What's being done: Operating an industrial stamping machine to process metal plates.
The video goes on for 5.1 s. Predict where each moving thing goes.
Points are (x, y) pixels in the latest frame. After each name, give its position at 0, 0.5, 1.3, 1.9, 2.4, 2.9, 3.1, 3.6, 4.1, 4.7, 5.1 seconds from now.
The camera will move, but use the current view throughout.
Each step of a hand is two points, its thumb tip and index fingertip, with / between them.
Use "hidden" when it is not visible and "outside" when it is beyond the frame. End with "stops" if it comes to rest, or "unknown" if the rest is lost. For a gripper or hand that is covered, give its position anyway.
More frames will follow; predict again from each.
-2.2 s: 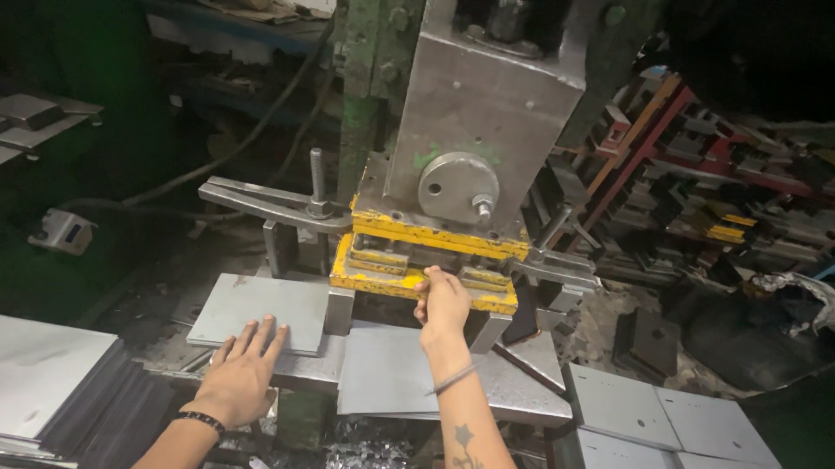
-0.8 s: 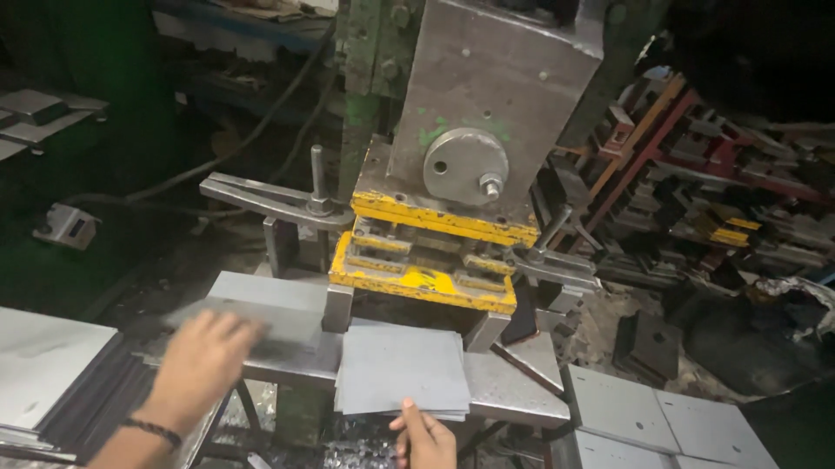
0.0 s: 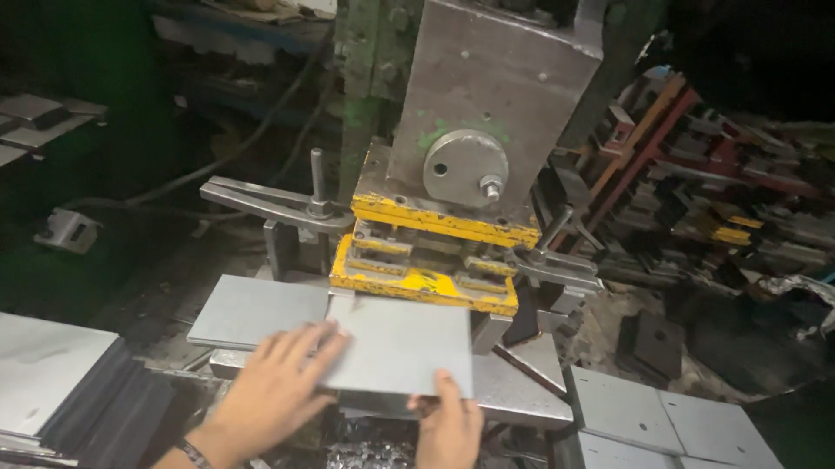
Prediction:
grey metal plate: (398, 345) (420, 268) (421, 260) (423, 258) (419, 259) (423, 261) (415, 260) (398, 362) (390, 366) stops
grey metal plate: (258, 310) (258, 310) (258, 310) (258, 310) (258, 310) (258, 310) (258, 310) (252, 316) (226, 284) (275, 361) (377, 353)
left hand: (327, 399)/(344, 339) (273, 394)/(280, 324) (269, 398)/(279, 324) (269, 397)/(280, 322) (274, 396)/(279, 320) (272, 398)/(280, 323) (276, 395)/(280, 324) (263, 372)/(268, 342) (235, 325)/(245, 306) (304, 303)/(285, 301) (277, 281)/(280, 297)
right hand: (445, 372)/(435, 369) (443, 295)/(434, 295) (428, 265)/(413, 273) (427, 267)/(416, 267) (419, 261)/(420, 265) (421, 256)/(418, 258) (421, 267)/(418, 273) (410, 402)/(398, 432) (396, 432)/(389, 454) (363, 418)/(349, 420) (407, 373)/(407, 361)

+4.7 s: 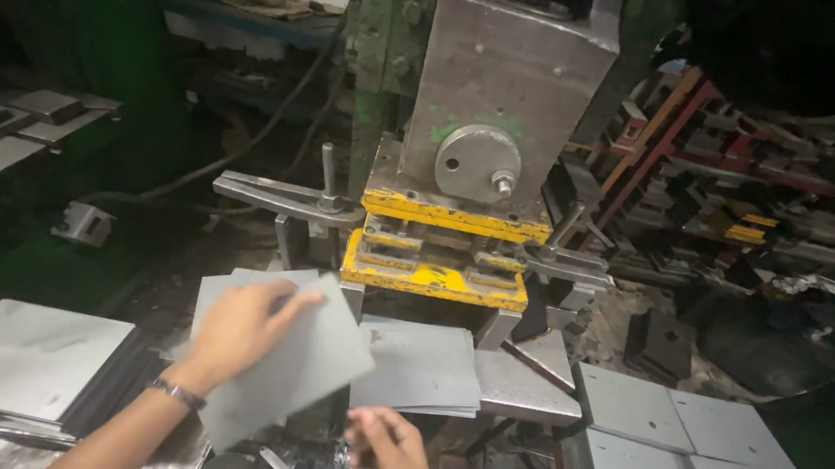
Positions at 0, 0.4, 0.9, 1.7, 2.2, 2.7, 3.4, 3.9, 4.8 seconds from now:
grey metal plate: (284, 358) (384, 351) (429, 266) (432, 260) (431, 260) (429, 260) (428, 295) (406, 362) (396, 364)
grey metal plate: (271, 278) (271, 278) (271, 278) (271, 278) (271, 278) (271, 278) (271, 278) (268, 301) (424, 283)
left hand: (312, 299)/(293, 298) (285, 277)/(287, 293) (271, 374)/(261, 312) (269, 384)/(262, 315) (270, 382)/(263, 315) (269, 385)/(263, 315) (268, 381)/(260, 314) (239, 296)/(239, 289) (277, 374)/(263, 315)
right hand: (369, 415)/(356, 416) (414, 371)/(414, 358) (450, 289)/(448, 287) (435, 271)/(421, 266) (433, 270)/(421, 265) (435, 260)/(429, 254) (436, 325)/(434, 333) (412, 403)/(403, 432) (451, 294)/(445, 294)

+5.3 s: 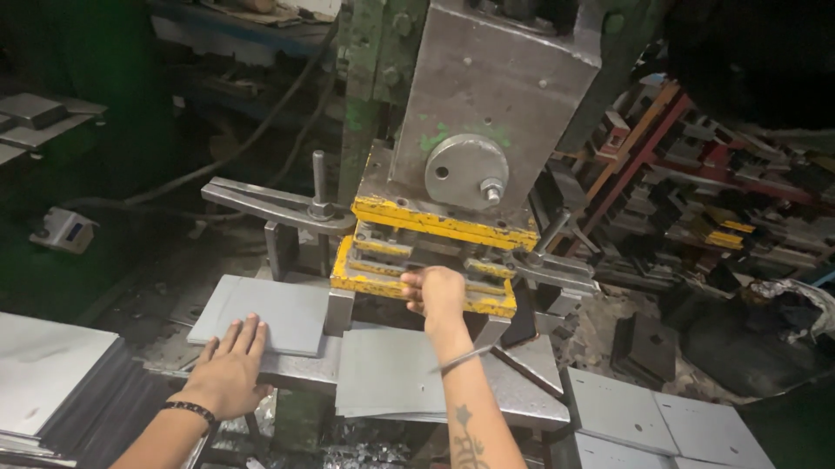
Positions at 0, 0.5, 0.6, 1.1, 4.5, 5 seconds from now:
grey metal plate: (428, 268) (429, 267) (429, 266) (429, 266) (395, 410) (395, 410)
grey metal plate: (262, 314) (262, 314) (262, 314) (262, 314) (266, 323) (252, 331)
left hand: (268, 390)/(259, 323) (266, 390)/(260, 323) (266, 390)/(260, 322) (267, 390)/(262, 322) (230, 347)/(250, 325) (262, 387)/(264, 342)

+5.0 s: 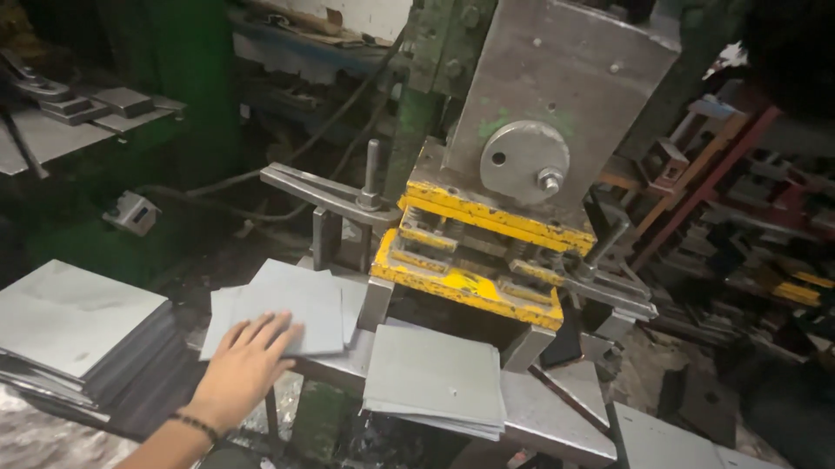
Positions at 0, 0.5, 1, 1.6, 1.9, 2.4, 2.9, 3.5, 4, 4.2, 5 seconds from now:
grey metal plate: (287, 310) (344, 371) (463, 298) (473, 272) (472, 271) (474, 273) (472, 273) (476, 274) (462, 355) (439, 380) (425, 380)
grey metal plate: (226, 319) (276, 313) (276, 313) (276, 313) (276, 313) (276, 313) (276, 313) (276, 313) (276, 313) (276, 313) (381, 395)
left hand: (290, 368)/(298, 321) (362, 308)/(342, 313) (325, 377)/(306, 304) (314, 399)/(310, 307) (308, 402)/(307, 308) (309, 400)/(306, 308) (308, 398)/(306, 307) (307, 402)/(306, 309) (306, 387)/(306, 308) (297, 374)/(305, 309) (369, 309)/(359, 322)

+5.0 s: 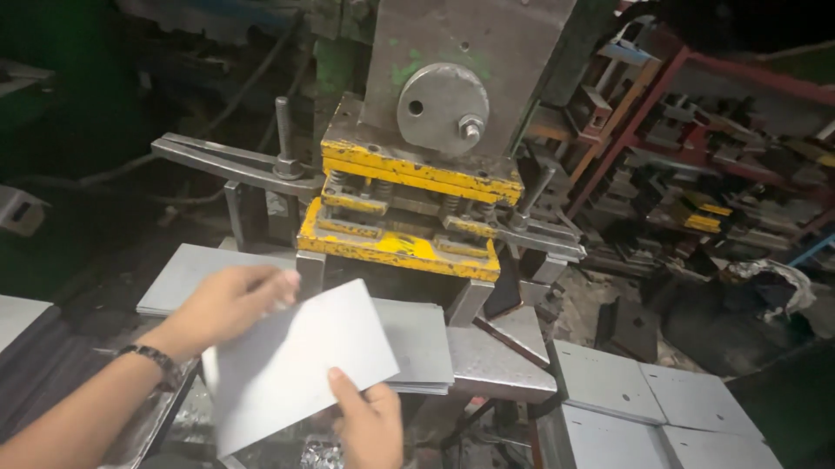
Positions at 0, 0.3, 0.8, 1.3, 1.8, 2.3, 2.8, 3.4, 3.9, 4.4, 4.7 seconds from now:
grey metal plate: (300, 366) (396, 274) (388, 269) (406, 236) (397, 236) (399, 231) (396, 231) (397, 234) (384, 313) (364, 335) (364, 335)
grey metal plate: (209, 276) (209, 276) (209, 276) (209, 276) (209, 276) (209, 276) (209, 276) (209, 276) (209, 276) (215, 269) (255, 357)
left hand: (292, 283)/(287, 299) (260, 332)/(229, 286) (260, 375)/(222, 287) (253, 381)/(220, 289) (251, 383)/(221, 289) (252, 382)/(221, 290) (250, 383)/(219, 288) (249, 386)/(219, 290) (246, 379)/(217, 292) (175, 294)/(187, 282) (278, 285)/(265, 298)
right hand: (338, 374)/(330, 363) (423, 302)/(417, 296) (417, 280)/(418, 277) (405, 264)/(399, 262) (398, 236)/(383, 232) (401, 227)/(398, 233) (400, 226)/(392, 236) (403, 228)/(402, 231) (411, 367)/(403, 376) (397, 413)/(383, 438) (329, 403)/(320, 380)

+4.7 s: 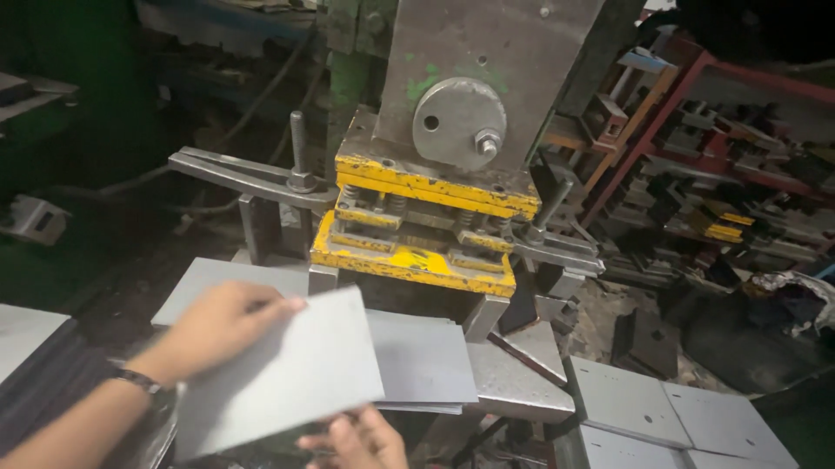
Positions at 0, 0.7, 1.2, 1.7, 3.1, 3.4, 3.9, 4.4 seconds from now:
grey metal plate: (280, 374) (409, 252) (413, 248) (415, 249) (405, 330) (394, 362) (386, 355) (386, 355)
grey metal plate: (228, 284) (228, 284) (228, 284) (228, 284) (228, 284) (228, 284) (229, 298) (233, 313)
left hand: (296, 297)/(282, 309) (272, 354)/(231, 295) (274, 356)/(229, 297) (273, 357)/(228, 298) (272, 358)/(228, 297) (274, 358)/(228, 299) (246, 350)/(229, 306) (221, 284)/(197, 293)
right hand: (345, 415)/(335, 391) (435, 268)/(428, 268) (417, 247)/(403, 245) (415, 242)/(410, 244) (411, 376)/(403, 387) (385, 387)/(397, 381) (366, 376)/(385, 345) (363, 372)/(382, 351)

